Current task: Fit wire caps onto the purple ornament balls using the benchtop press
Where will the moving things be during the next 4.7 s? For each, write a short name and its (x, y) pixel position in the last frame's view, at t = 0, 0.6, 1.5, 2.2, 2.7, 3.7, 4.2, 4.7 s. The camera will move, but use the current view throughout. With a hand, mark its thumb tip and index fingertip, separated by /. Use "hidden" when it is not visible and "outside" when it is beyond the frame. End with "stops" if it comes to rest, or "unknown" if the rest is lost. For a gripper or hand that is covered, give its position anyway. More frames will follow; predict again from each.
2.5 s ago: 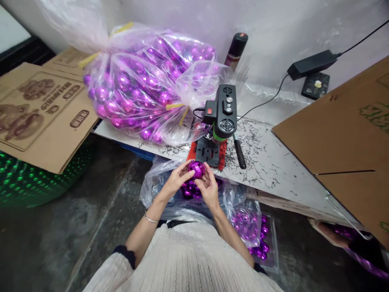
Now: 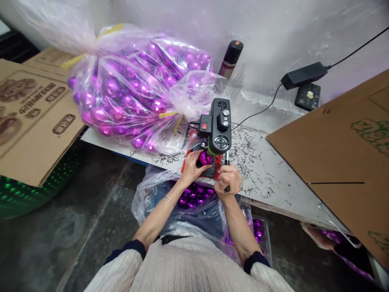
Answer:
black press lever handle: (227, 177) (230, 178) (231, 177) (230, 179) (230, 177) (230, 177) (241, 171) (239, 175)
purple ornament ball: hidden hidden hidden hidden (175, 144) (183, 160) (194, 155) (200, 154)
left hand: (211, 166)/(204, 151) (211, 164)/(204, 150) (169, 125)/(171, 109) (177, 138)/(178, 131) (172, 136)/(174, 139) (178, 155)/(183, 157) (192, 153)/(191, 150) (204, 160)/(197, 148)
right hand: (224, 178)/(218, 180) (226, 173)/(220, 179) (228, 171)/(221, 181) (226, 172)/(219, 180) (225, 172)/(218, 180) (224, 172)/(218, 179) (236, 160)/(227, 170) (233, 165)/(225, 173)

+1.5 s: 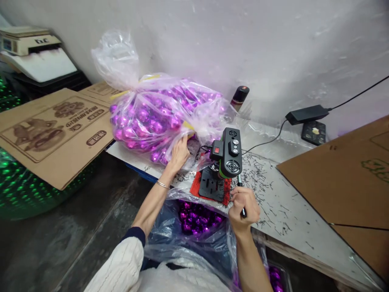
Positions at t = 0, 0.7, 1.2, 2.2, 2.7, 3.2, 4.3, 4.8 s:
black press lever handle: (242, 203) (240, 204) (240, 202) (240, 202) (252, 197) (250, 200) (243, 203) (237, 204)
purple ornament ball: hidden hidden (186, 163) (194, 179) (204, 176) (210, 175) (214, 182) (216, 182)
left hand: (183, 146)/(187, 132) (189, 158)/(190, 152) (185, 156)/(186, 159) (189, 174)/(194, 177) (203, 173)/(201, 171) (214, 182)/(207, 170) (220, 189)/(214, 176) (220, 189)/(214, 176)
right hand: (239, 195)/(231, 205) (237, 196)/(230, 204) (236, 196)/(228, 203) (235, 196)/(228, 203) (247, 185)/(238, 194) (244, 190)/(236, 197) (237, 197)/(230, 201) (233, 202)/(226, 203)

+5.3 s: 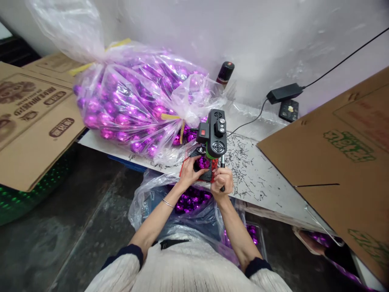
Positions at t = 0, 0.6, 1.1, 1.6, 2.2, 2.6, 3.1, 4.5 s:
black press lever handle: (222, 179) (232, 177) (227, 178) (228, 179) (236, 172) (237, 174) (234, 174) (223, 180)
purple ornament ball: (204, 163) (200, 191) hidden hidden hidden hidden hidden hidden
purple ornament ball: hidden hidden (179, 137) (182, 152) (199, 161) (202, 162) (196, 157) (203, 163)
left hand: (208, 169)/(202, 158) (206, 204)/(200, 182) (181, 137)/(174, 136) (179, 152)/(177, 145) (203, 166)/(196, 156) (205, 168)/(200, 155) (197, 160)/(192, 153) (206, 170)/(202, 157)
right hand: (220, 178)/(213, 180) (230, 167)/(221, 176) (224, 171)/(217, 180) (224, 171)/(217, 180) (232, 162)/(224, 170) (233, 165)/(223, 172) (230, 165)/(222, 173) (219, 179)/(214, 180)

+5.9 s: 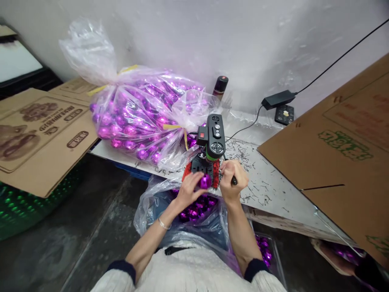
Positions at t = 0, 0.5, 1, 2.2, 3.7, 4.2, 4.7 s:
black press lever handle: (232, 174) (227, 179) (226, 179) (227, 180) (231, 174) (225, 180) (225, 180)
purple ornament ball: hidden hidden hidden (206, 167) (204, 172) (203, 195) hidden
left hand: (207, 192)/(203, 175) (189, 138)/(191, 140) unknown
right hand: (228, 165)/(221, 174) (223, 171)/(217, 180) (223, 172)/(217, 180) (223, 172)/(217, 179) (227, 167)/(219, 175) (223, 173)/(216, 181) (222, 173)/(216, 182)

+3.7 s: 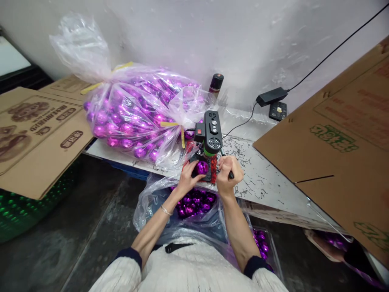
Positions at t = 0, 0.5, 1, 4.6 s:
purple ornament ball: (202, 168) (202, 190) hidden hidden
left hand: (205, 178)/(200, 162) (194, 168)/(195, 164) unknown
right hand: (225, 162)/(217, 170) (221, 168)/(214, 176) (220, 168)/(214, 177) (220, 194)/(224, 185)

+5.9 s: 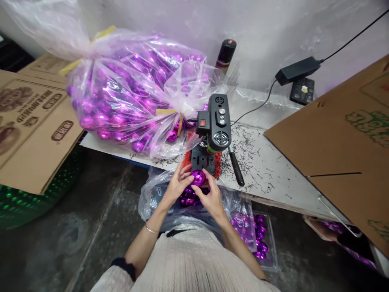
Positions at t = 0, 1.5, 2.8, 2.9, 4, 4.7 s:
black press lever handle: (237, 169) (237, 170) (224, 174) (224, 176) (232, 181) (236, 177)
purple ornament ball: (198, 178) (203, 159) (205, 158) (205, 157) hidden hidden
purple ornament ball: hidden hidden hidden hidden (174, 132) (199, 156)
left hand: (194, 180)/(190, 162) (207, 164)/(203, 150) (208, 164)/(203, 150) (209, 165)/(203, 150) (179, 132)/(170, 129) (204, 160)/(196, 150)
right hand: (194, 185)/(202, 169) (228, 176)/(233, 164) (224, 175)/(218, 177) (225, 175)/(218, 176) (227, 166)/(219, 175) (227, 165)/(220, 174)

